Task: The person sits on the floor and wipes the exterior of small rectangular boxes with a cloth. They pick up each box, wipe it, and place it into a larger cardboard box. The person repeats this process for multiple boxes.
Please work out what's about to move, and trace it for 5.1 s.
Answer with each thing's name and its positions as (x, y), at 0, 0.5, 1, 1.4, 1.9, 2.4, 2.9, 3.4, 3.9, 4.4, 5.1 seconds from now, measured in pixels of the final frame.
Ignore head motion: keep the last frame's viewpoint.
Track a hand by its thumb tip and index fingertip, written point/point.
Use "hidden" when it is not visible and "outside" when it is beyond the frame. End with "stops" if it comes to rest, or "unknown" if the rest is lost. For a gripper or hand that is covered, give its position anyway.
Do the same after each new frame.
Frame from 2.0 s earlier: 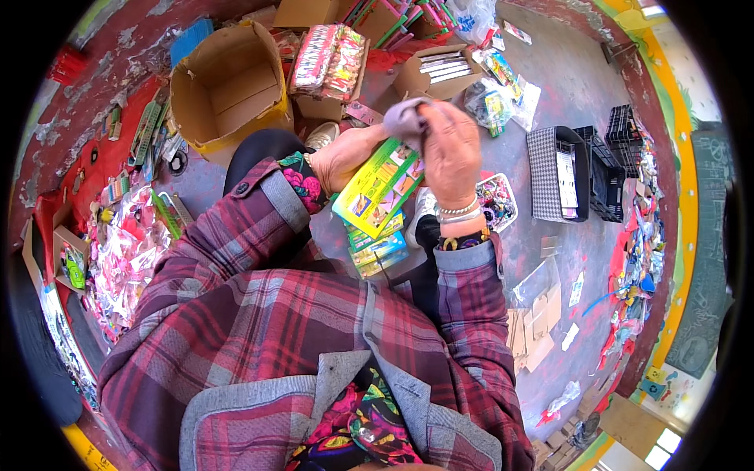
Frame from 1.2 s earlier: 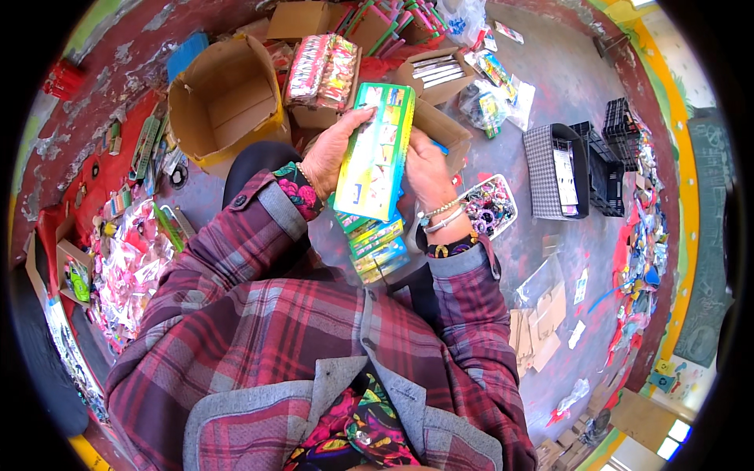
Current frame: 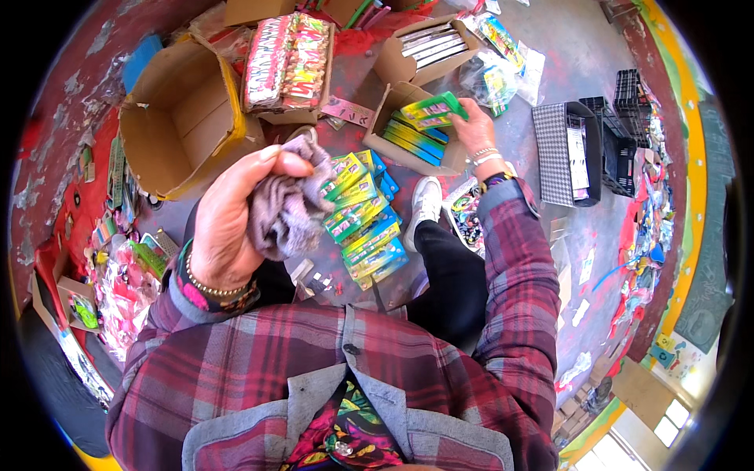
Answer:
purple cleaning cloth: (289, 198) (286, 191) (288, 191) (291, 192) (290, 188) (288, 189) (271, 183) (279, 190) (293, 187) (303, 186) (384, 172)
green, yellow and blue small box: (432, 111) (402, 107) (398, 108) (402, 98) (392, 96) (390, 101) (390, 101) (390, 101) (390, 101) hidden hidden
green, yellow and blue small box: (343, 178) (343, 178) (343, 178) (343, 178) (343, 178) (343, 178) (343, 178) (338, 178) (343, 168) (365, 128) (317, 181)
right hand: (450, 114)/(458, 104) (399, 115)/(411, 118) (384, 119)/(394, 127) (390, 109)/(395, 123) (377, 111)/(388, 125) (388, 101)/(390, 119) (369, 140)/(366, 142) (330, 184)/(326, 174) (332, 187)/(330, 175) (357, 137)/(374, 134) (419, 194)/(427, 142)

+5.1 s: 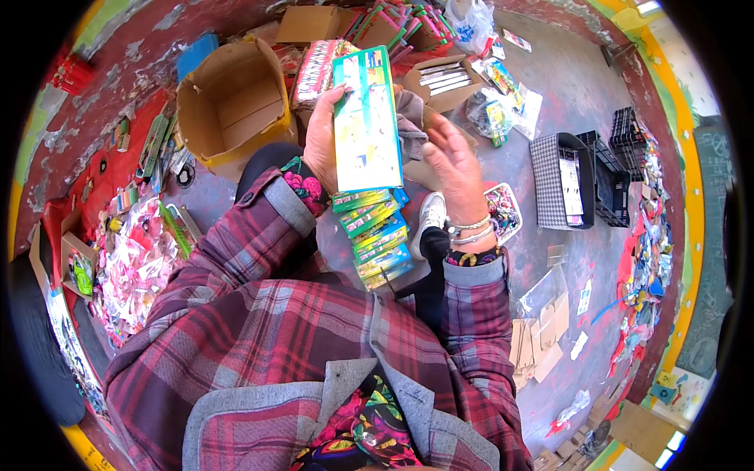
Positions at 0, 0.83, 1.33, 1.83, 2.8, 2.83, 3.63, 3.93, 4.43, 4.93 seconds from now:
purple cleaning cloth: (409, 124) (341, 180) (462, 113) (463, 137) (360, 198) (360, 199) (363, 187) (468, 134) (417, 125) (353, 119)
green, yellow and blue small box: (366, 120) (375, 117) (397, 175) (389, 131) (399, 154) (398, 155) (394, 151) (392, 182) (376, 157) (417, 122)
left hand: (344, 84)/(395, 86) (359, 91)/(406, 114) (395, 126)/(425, 148) (369, 103)/(402, 113) (385, 116)/(419, 137) (383, 114)/(417, 134) (381, 119)/(416, 137) (391, 125)/(426, 151) (357, 104)/(395, 116) (328, 99)/(356, 96)
right hand: (431, 143)/(437, 116) (367, 194)/(350, 174) (471, 121)/(473, 110) (482, 127)/(470, 122) (384, 190)/(368, 176) (384, 189)/(367, 176) (385, 181)/(376, 163) (481, 127)/(482, 119) (412, 150)/(401, 133) (428, 134)/(433, 111)

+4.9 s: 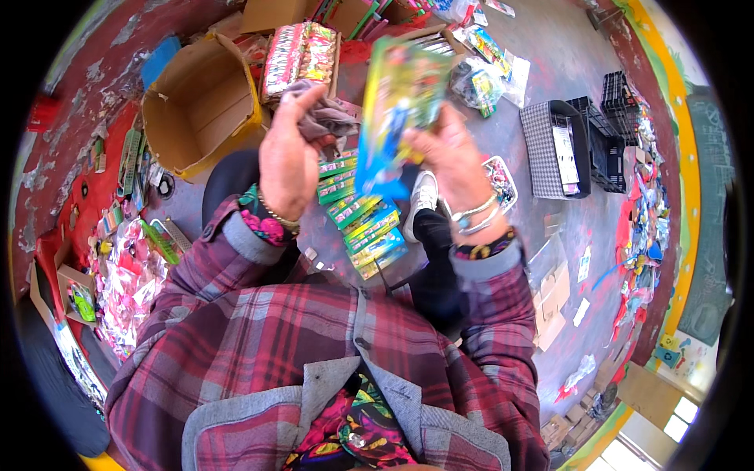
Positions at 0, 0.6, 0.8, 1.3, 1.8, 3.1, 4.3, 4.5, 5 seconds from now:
purple cleaning cloth: (324, 118) (320, 103) (323, 104) (328, 108) (345, 122) (508, 238) (507, 228) (520, 226) (494, 245)
green, yellow and blue small box: (398, 118) (411, 113) (409, 114) (404, 116) (425, 121) stops
green, yellow and blue small box: hidden (356, 179) (356, 179) (356, 179) (356, 179) (355, 184) (383, 169) (397, 154) (400, 162)
left hand: (292, 99)/(325, 90) (269, 93)/(311, 84) (269, 93)/(313, 88) (271, 96)/(313, 94) (316, 109)/(335, 92) (341, 197)/(339, 180) (380, 164)/(389, 164) (395, 143)/(427, 146) (387, 118)/(439, 148)
right hand: (412, 128)/(416, 99) (432, 113)/(430, 112) (426, 112)/(425, 111) (422, 116)/(423, 112) (410, 94)/(413, 95) (547, 243)/(535, 216) (557, 234)/(541, 195) (566, 237)/(546, 193) (494, 283)/(510, 203)

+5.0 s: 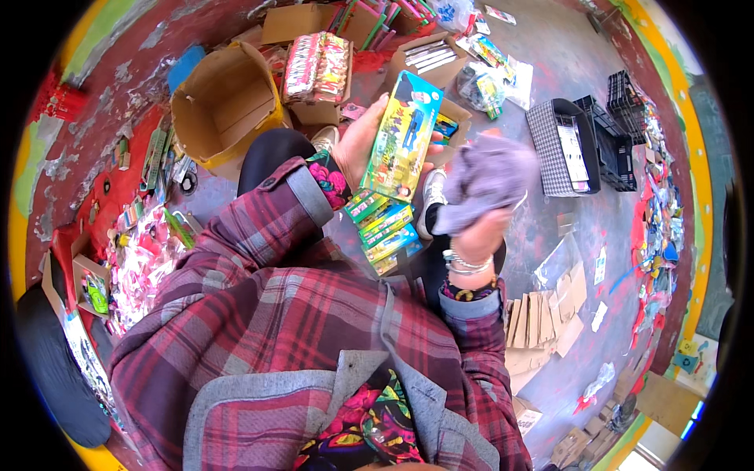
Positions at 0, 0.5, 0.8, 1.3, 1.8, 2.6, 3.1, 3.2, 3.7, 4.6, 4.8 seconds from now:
purple cleaning cloth: (485, 180) (420, 150) (487, 154) (485, 178) (493, 187) (416, 164) (474, 171) (443, 172) (416, 154) (355, 117) (352, 113)
green, yellow and blue small box: (403, 137) (393, 203) (416, 186) (410, 163) (409, 166) (395, 206) (409, 168) (405, 163) (386, 169) (416, 122) (415, 123)
left hand: (389, 96)/(435, 119) (412, 145)/(439, 156) (417, 143)/(451, 173) (406, 137)/(429, 142) (392, 114)/(436, 136) (407, 136)/(434, 156) (386, 112)/(434, 133) (379, 113)/(425, 127) (361, 124)/(399, 135) (320, 98)/(354, 101) (316, 100)/(349, 101)
right hand: (490, 214)/(496, 145) (409, 169)/(414, 135) (501, 152)/(494, 147) (521, 164)/(509, 156) (502, 189)/(496, 161) (405, 181)/(401, 146) (481, 147)/(479, 148) (444, 156)/(443, 148) (406, 167)/(398, 165) (433, 119)/(432, 118) (431, 119)/(430, 118)

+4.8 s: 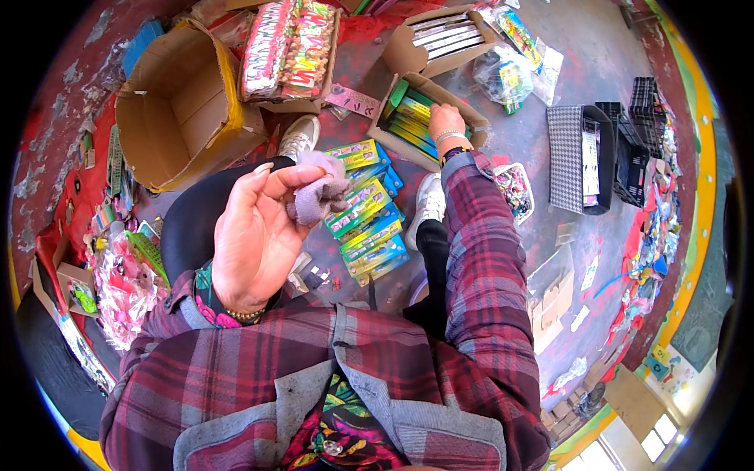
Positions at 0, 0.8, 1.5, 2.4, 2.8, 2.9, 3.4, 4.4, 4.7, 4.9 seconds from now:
purple cleaning cloth: (318, 187) (325, 193) (330, 170) (562, 360) (588, 275) (585, 267) (563, 292) (451, 234) (532, 217) (547, 216)
green, yellow and blue small box: (358, 207) (358, 207) (358, 207) (365, 200) (367, 199) (368, 198) (426, 214) (388, 300) (420, 285) (405, 256)
left hand: (259, 166)/(313, 166) (268, 170)/(319, 171) (266, 168)/(321, 143) (362, 221)/(357, 190) (356, 219)/(357, 184) (356, 218)/(359, 185) (386, 177)/(444, 186) (406, 229)/(438, 244) (400, 228)/(445, 247) (374, 214)/(430, 226)
right hand: (437, 114)/(435, 111) (428, 126)/(430, 128) (383, 160)/(350, 138) (603, 348)/(612, 322) (621, 296)/(630, 262) (616, 286)/(621, 252) (600, 296)/(606, 256) (473, 234)/(502, 195) (562, 208)/(553, 193) (568, 218)/(560, 203)

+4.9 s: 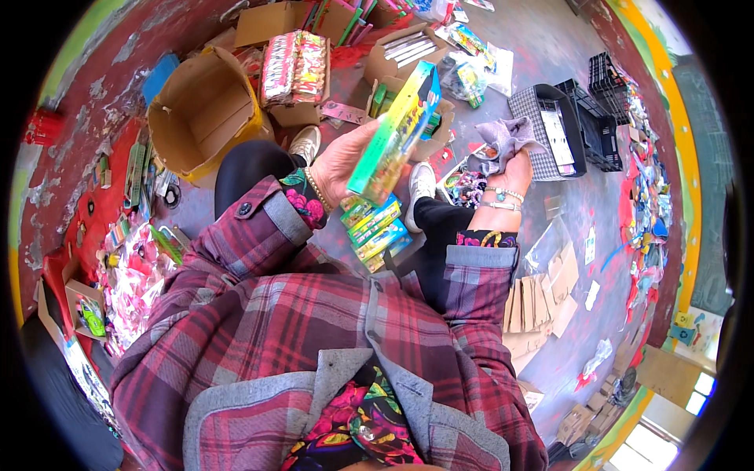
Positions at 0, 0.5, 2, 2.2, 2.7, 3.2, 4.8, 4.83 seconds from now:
purple cleaning cloth: (507, 141) (505, 142) (458, 131) (441, 122) (385, 100) (312, 78) (321, 82) (322, 80)
green, yellow and blue small box: (396, 132) (389, 134) (391, 146) (387, 144) (382, 139) (458, 70) (396, 121) (396, 119)
left hand: (373, 117)/(411, 129) (374, 104)/(420, 106) (371, 106)/(414, 123) (366, 105)/(405, 118) (362, 103)/(400, 113) (278, 68)/(305, 55) (270, 73)/(306, 68) (272, 72)/(308, 67)
right hand: (522, 136)/(513, 129) (526, 137)/(517, 123) (466, 124)/(463, 120) (409, 147)/(403, 137) (420, 131)/(409, 130) (461, 84)/(463, 70) (407, 125)/(410, 127) (407, 125)/(411, 127)

